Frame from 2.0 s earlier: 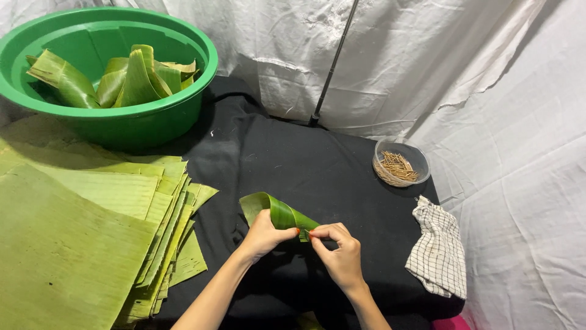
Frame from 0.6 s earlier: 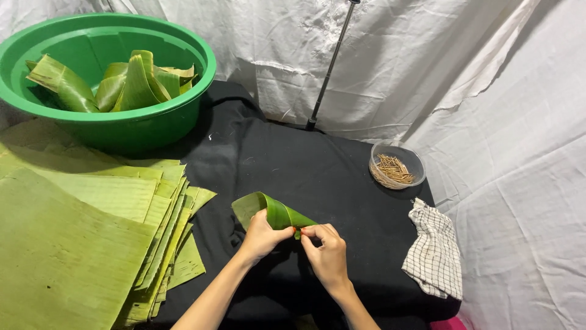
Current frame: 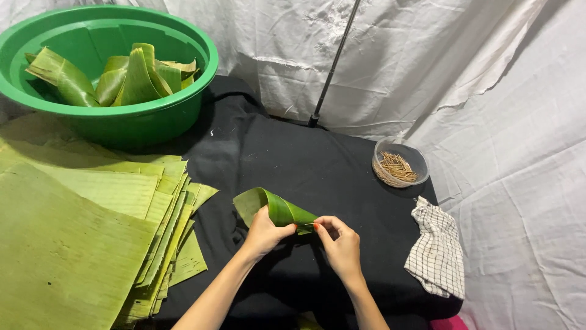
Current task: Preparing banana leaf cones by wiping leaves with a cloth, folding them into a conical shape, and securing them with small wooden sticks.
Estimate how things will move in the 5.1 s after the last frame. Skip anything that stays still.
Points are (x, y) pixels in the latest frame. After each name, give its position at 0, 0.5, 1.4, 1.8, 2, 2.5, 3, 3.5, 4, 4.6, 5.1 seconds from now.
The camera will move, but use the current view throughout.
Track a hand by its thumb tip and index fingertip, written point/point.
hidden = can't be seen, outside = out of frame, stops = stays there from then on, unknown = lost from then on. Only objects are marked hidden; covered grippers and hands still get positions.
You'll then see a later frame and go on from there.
rolled banana leaf cone: (275, 209) (276, 211) (279, 211) (280, 211) (280, 211) (280, 210) (282, 211) (279, 210) (282, 209) (285, 215) (284, 216)
left hand: (293, 228)/(290, 217) (294, 232)/(292, 219) (293, 231)/(290, 219) (294, 228)/(293, 220) (298, 225)/(290, 219) (298, 228)/(293, 218) (298, 228)/(295, 219) (296, 227)/(294, 219) (298, 226)/(295, 217) (299, 236)/(296, 220) (300, 239)/(299, 228)
right hand: (316, 226)/(314, 223) (314, 228)/(311, 228) (319, 228)/(316, 228) (315, 235)/(316, 229) (310, 236)/(313, 235) (313, 236)/(316, 238) (310, 237)/(314, 237) (307, 234)/(309, 235) (309, 235)/(312, 236) (317, 241)/(323, 242) (313, 236)/(315, 236)

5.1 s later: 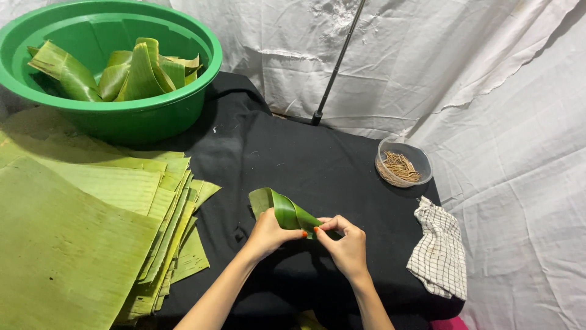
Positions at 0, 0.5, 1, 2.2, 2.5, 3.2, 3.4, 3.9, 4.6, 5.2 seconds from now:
left hand: (303, 236)/(302, 224) (303, 236)/(300, 218) (303, 234)/(300, 219) (301, 228)/(297, 216) (303, 229)/(298, 216) (299, 229)/(296, 213) (298, 229)/(299, 212) stops
right hand: (317, 233)/(318, 233) (321, 241)/(325, 241) (317, 243)/(321, 245) (310, 235)/(312, 238) (309, 234)/(312, 236) (322, 226)/(318, 224) (323, 225)/(319, 226) (320, 227)/(317, 229) (321, 231)/(321, 225) (328, 232)/(330, 217)

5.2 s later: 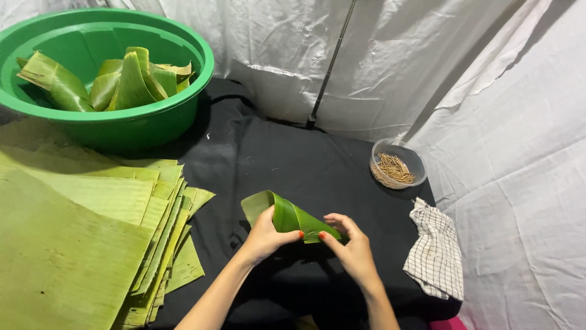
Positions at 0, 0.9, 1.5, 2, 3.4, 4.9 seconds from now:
rolled banana leaf cone: (288, 217) (302, 213) (298, 214) (315, 219) (306, 214) (301, 218)
left hand: (299, 235)/(296, 216) (293, 220)/(296, 220) (289, 218)/(286, 212) (298, 230)/(298, 212) (292, 229)/(293, 212) (294, 222)/(293, 207)
right hand: (322, 236)/(324, 221) (347, 235)/(341, 221) (343, 240)/(342, 226) (352, 237)/(356, 230) (351, 241)/(357, 228) (338, 246)/(335, 236)

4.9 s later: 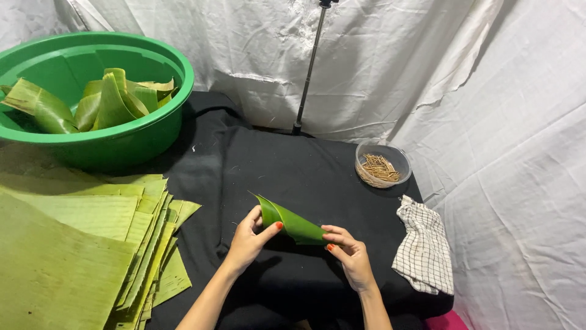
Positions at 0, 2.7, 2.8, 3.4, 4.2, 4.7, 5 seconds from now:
rolled banana leaf cone: (288, 223) (223, 183) (250, 142) (132, 70) (114, 110) (127, 107) (127, 107)
flat banana leaf sheet: (50, 262) (50, 262) (50, 262) (50, 262) (50, 262) (126, 256) (134, 251)
folded banana leaf cone: (114, 102) (114, 102) (114, 102) (116, 101) (61, 88) (46, 110) (46, 110)
left hand: (280, 227)/(279, 212) (121, 139)/(104, 113) (127, 137)/(100, 101) (133, 126)/(117, 95) (97, 102)/(33, 120) outside outside
right hand: (327, 248)/(323, 238) (252, 182)/(244, 176) (261, 163)/(263, 154) (145, 90)/(142, 87) (124, 118)/(114, 97) (169, 229)/(166, 222) (170, 242)/(173, 217)

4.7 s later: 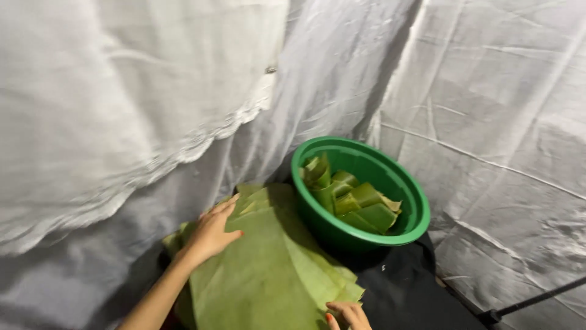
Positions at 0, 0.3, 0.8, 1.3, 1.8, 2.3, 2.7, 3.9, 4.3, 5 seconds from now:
flat banana leaf sheet: (256, 280) (254, 288) (267, 298) (275, 311) outside outside outside outside stops
left hand: (237, 233)/(232, 202) (203, 243)/(194, 219) (205, 247)/(194, 213) (212, 259)/(205, 248) (264, 289)/(272, 251) outside outside outside stops
right hand: (328, 313)/(330, 305) (319, 322)/(334, 304) (342, 329)/(348, 310) outside/(360, 318) outside outside outside outside outside outside

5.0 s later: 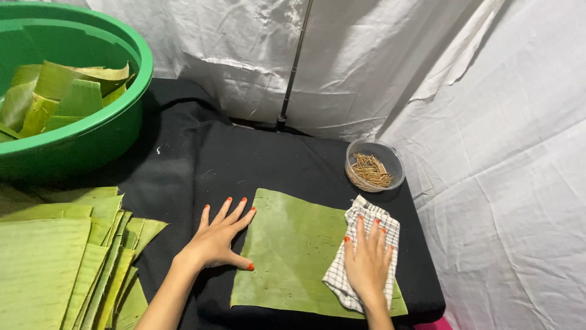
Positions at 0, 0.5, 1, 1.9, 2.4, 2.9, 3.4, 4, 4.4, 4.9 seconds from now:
white checkered cloth: (363, 255) (298, 254) (324, 257) (335, 258) (316, 254) (273, 249) (332, 248) (352, 251) (410, 250) (419, 252)
left hand: (247, 270)/(252, 210) (248, 276)/(252, 213) (246, 276)/(252, 215) (246, 275)/(252, 214) (245, 273)/(249, 210) (240, 270)/(247, 210) (241, 270)/(246, 209) (241, 266)/(245, 207) (253, 239)/(244, 208) (245, 232)/(239, 236)
right hand: (346, 240)/(360, 217) (283, 244)/(287, 216) (307, 242)/(319, 217) (307, 244)/(316, 221) (308, 243)/(318, 222) (254, 243)/(264, 216) (310, 237)/(324, 214) (342, 241)/(344, 219) (421, 239)/(420, 218) (377, 245)/(386, 230)

